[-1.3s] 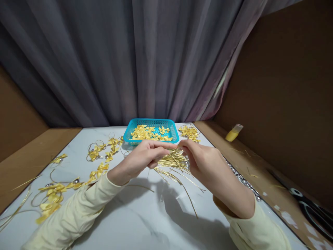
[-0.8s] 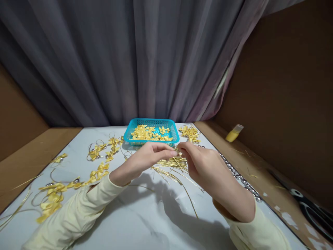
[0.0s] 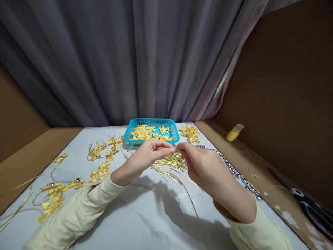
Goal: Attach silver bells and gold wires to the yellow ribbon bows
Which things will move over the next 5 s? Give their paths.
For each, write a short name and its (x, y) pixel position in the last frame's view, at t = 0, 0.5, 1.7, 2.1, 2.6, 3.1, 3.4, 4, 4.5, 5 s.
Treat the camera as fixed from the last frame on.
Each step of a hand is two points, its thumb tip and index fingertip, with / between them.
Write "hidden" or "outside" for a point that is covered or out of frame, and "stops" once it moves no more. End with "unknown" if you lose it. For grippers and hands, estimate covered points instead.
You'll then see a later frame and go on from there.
thin gold wire: (175, 148) (176, 148) (178, 151) (176, 153) (178, 155) (177, 161) stops
left hand: (176, 149)/(176, 154) (176, 149)/(177, 152) (177, 153)/(179, 157) (176, 155)/(178, 158) (175, 162)/(183, 153) (175, 166)/(171, 175) (174, 165)/(166, 175) (175, 160)/(168, 173) (176, 161)/(176, 169) (174, 162)/(171, 173)
right hand: (187, 153)/(180, 156) (187, 153)/(180, 155) (190, 158)/(183, 159) (196, 166)/(185, 165) (188, 163)/(184, 167) (194, 172)/(187, 175) (190, 167)/(188, 172) (187, 162)/(186, 168) (186, 162)/(188, 170) (185, 164)/(186, 170)

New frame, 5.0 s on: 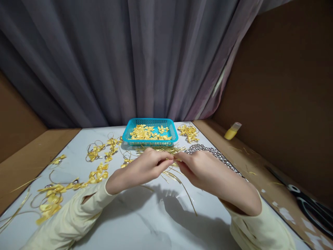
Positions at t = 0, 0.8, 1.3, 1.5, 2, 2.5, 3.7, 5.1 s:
thin gold wire: (174, 158) (175, 159) (176, 162) (176, 161) (175, 160) (175, 160) (175, 159) (162, 136)
left hand: (172, 161)/(168, 172) (173, 160)/(172, 170) (172, 165)/(169, 172) (173, 163)/(173, 169) (172, 164)/(171, 173) (173, 163)/(166, 174) (173, 161)/(169, 171) (158, 137)/(163, 140)
right hand: (182, 163)/(184, 169) (184, 162)/(188, 170) (184, 166)/(186, 173) (183, 165)/(187, 172) (184, 163)/(182, 168) (183, 164)/(186, 171) (183, 164)/(184, 168) (166, 142)/(139, 166)

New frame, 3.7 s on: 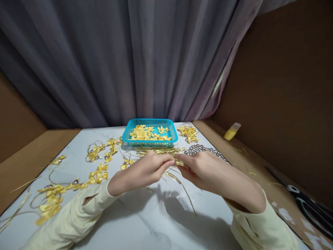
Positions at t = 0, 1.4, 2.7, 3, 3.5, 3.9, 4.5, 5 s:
yellow ribbon bow: hidden hidden (126, 168) (126, 168) (134, 168) (141, 167) (152, 167) (168, 171)
thin gold wire: (175, 159) (163, 137) (170, 139) (176, 147) (186, 168) (192, 160) (184, 171) (179, 172)
left hand: (173, 161)/(170, 172) (159, 137)/(163, 140) (166, 173)/(169, 177) (160, 185)/(150, 190) (137, 170)/(136, 170) (141, 168)/(140, 171) (152, 169)/(151, 174) (170, 173)/(172, 177)
right hand: (183, 164)/(184, 168) (166, 142)/(139, 166) (170, 142)/(172, 135) (178, 148)/(179, 149) (187, 168)/(193, 169) (199, 167)/(193, 161) (185, 175)/(185, 180) (182, 171)/(182, 175)

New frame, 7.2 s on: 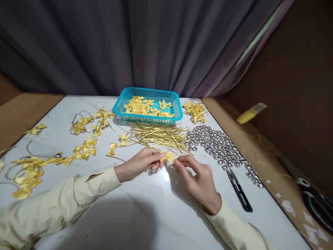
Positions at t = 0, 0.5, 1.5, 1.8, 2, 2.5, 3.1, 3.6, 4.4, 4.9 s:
yellow ribbon bow: (167, 158) (167, 157) (168, 158) (168, 158) (167, 157) (165, 155) (166, 153) (165, 154) (165, 151) (167, 154)
right hand: (177, 162)/(176, 166) (177, 166)/(175, 169) (178, 167)/(176, 172) (177, 168)/(174, 173) (176, 167)/(173, 172) (172, 165)/(171, 170) (173, 165)/(169, 169) (172, 162)/(172, 168) (172, 161)/(171, 166) (174, 162)/(170, 171)

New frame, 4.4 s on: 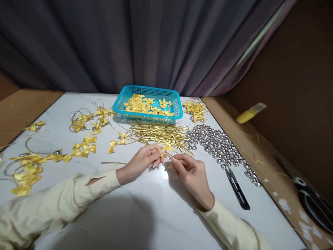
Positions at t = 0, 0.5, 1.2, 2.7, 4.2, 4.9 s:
left hand: (166, 150)/(163, 158) (166, 152)/(163, 158) (166, 153)/(162, 161) (166, 155)/(167, 151) stops
right hand: (172, 159)/(171, 164) (173, 160)/(170, 169) (175, 162)/(172, 174) (172, 162)/(172, 173) (171, 164)/(168, 172) (172, 163)/(168, 171)

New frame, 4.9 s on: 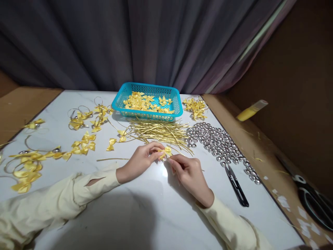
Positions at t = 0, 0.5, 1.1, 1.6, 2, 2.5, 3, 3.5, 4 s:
left hand: (164, 152)/(165, 150) (161, 153)/(166, 153) (161, 153)/(161, 150) (160, 155)/(160, 151) (162, 157)/(163, 154) (166, 156)/(168, 157) (163, 151)/(166, 156) (165, 156)/(169, 158) (164, 155)/(169, 158)
right hand: (172, 160)/(168, 168) (171, 160)/(167, 168) (169, 161)/(167, 171) (170, 161)/(167, 169) (170, 159)/(167, 166) (172, 163)/(167, 158) (170, 160)/(168, 164) (169, 163)/(168, 170) (167, 161)/(166, 171)

